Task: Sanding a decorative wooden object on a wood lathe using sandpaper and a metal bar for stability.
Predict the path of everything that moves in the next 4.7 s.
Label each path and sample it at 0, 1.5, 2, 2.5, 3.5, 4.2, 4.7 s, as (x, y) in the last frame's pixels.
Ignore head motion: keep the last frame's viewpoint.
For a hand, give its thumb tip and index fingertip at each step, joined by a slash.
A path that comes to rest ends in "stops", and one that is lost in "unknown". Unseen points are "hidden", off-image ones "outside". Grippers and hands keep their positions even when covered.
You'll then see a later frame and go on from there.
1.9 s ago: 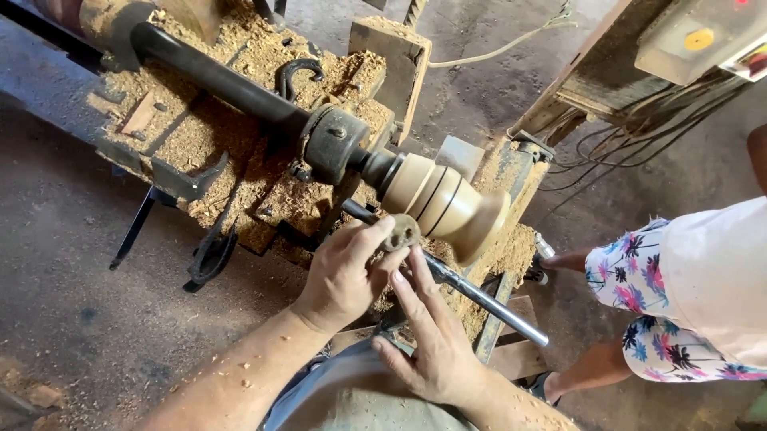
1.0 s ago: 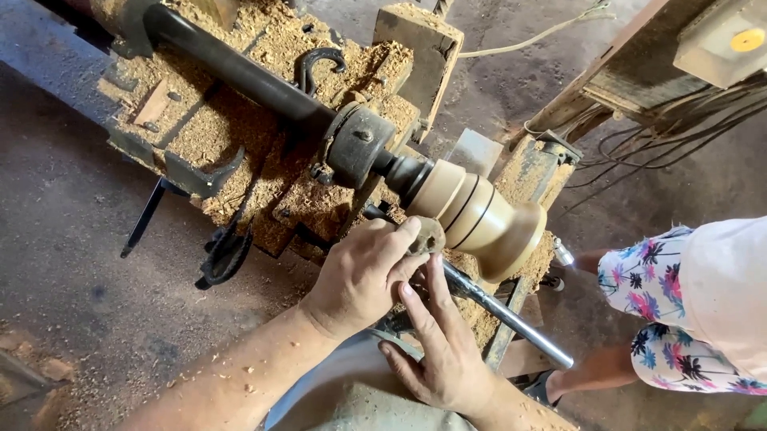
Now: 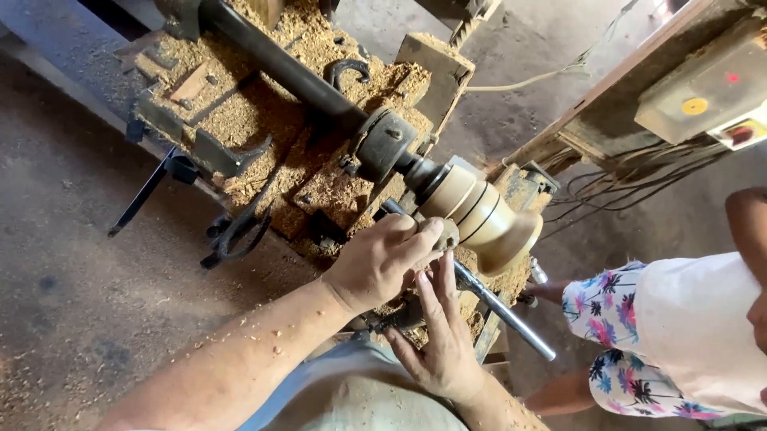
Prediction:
small round brown sanding pad: (443, 235) (420, 211) (419, 208) (432, 220) (420, 208) (443, 231) (444, 229)
left hand: (429, 252)/(440, 224) (420, 224)/(413, 199) (420, 223)/(412, 197) (428, 237)/(429, 208) (419, 222)/(411, 200) (438, 249)/(437, 220) (440, 247)/(438, 223)
right hand: (386, 331)/(423, 272) (376, 307)/(409, 246) (375, 305)/(406, 245) (386, 314)/(415, 258) (378, 308)/(410, 240) (393, 326)/(427, 270) (401, 321)/(435, 266)

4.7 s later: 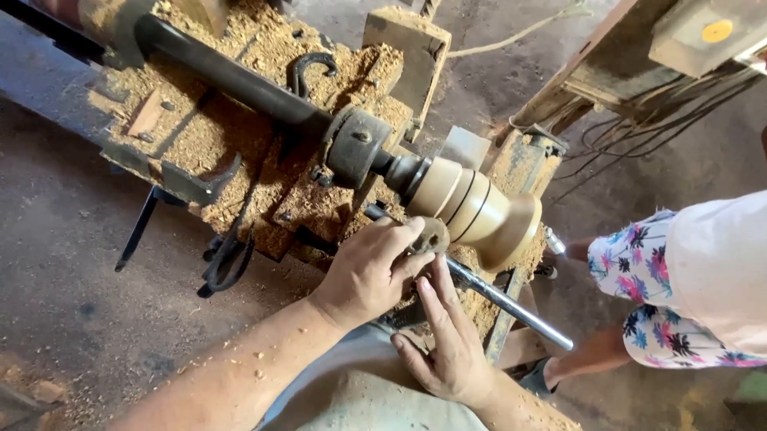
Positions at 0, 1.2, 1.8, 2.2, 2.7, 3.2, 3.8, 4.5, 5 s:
small round brown sanding pad: (429, 236) (485, 259) (445, 248) (481, 255) (479, 262) (481, 261) (482, 265) (502, 292) (500, 292)
left hand: (428, 256)/(421, 231) (480, 280)/(480, 250) (440, 266)/(432, 239) (481, 278)/(480, 246) (477, 280)/(479, 250) (478, 280)/(476, 255) (475, 283)/(479, 251) (502, 308)/(511, 284) (502, 309)/(501, 288)
right hand: (397, 339)/(422, 280) (437, 371)/(471, 304) (415, 356)/(435, 292) (420, 363)/(457, 301) (418, 365)/(457, 302) (428, 366)/(466, 305) (429, 369)/(463, 313) (474, 373)/(506, 322) (487, 376)/(511, 325)

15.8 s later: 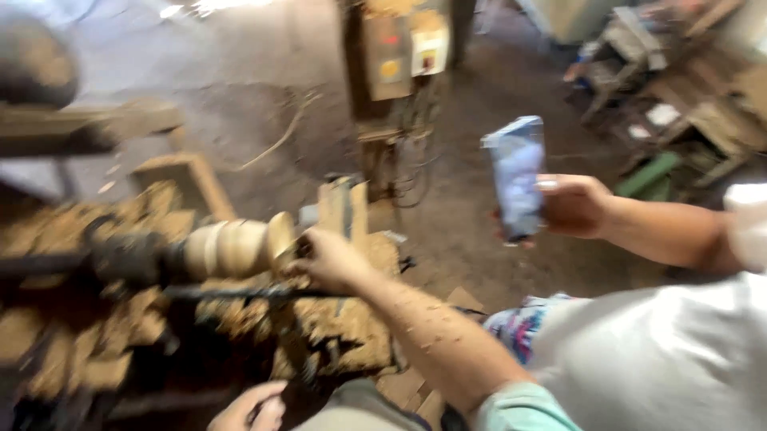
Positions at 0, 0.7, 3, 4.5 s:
left hand: (277, 402)/(285, 385) (269, 404)/(284, 386) (256, 402)/(271, 385) (300, 335)/(318, 280)

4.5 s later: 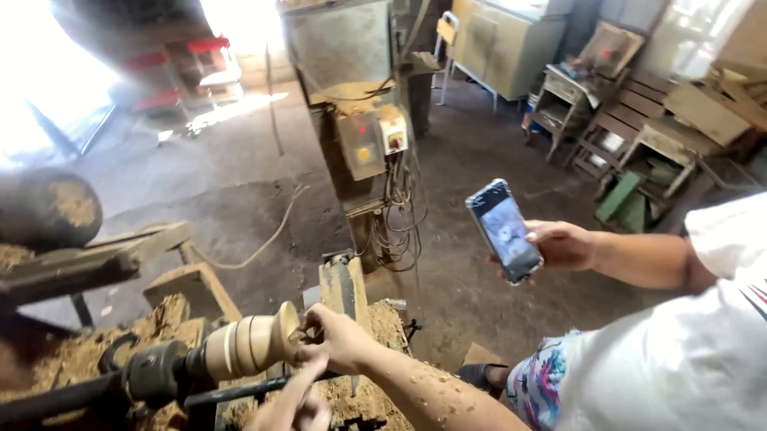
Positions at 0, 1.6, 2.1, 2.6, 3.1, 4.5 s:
small round brown sanding pad: (298, 336) (303, 329) (299, 344) (312, 338) (305, 343) (287, 352)
left hand: (323, 413)/(331, 356) (467, 326)/(474, 272) unknown
right hand: (302, 356)/(303, 334) (308, 341)/(309, 321) (299, 359)/(307, 337) (309, 350)/(315, 329) (304, 350)/(306, 330) (295, 362)/(288, 343)

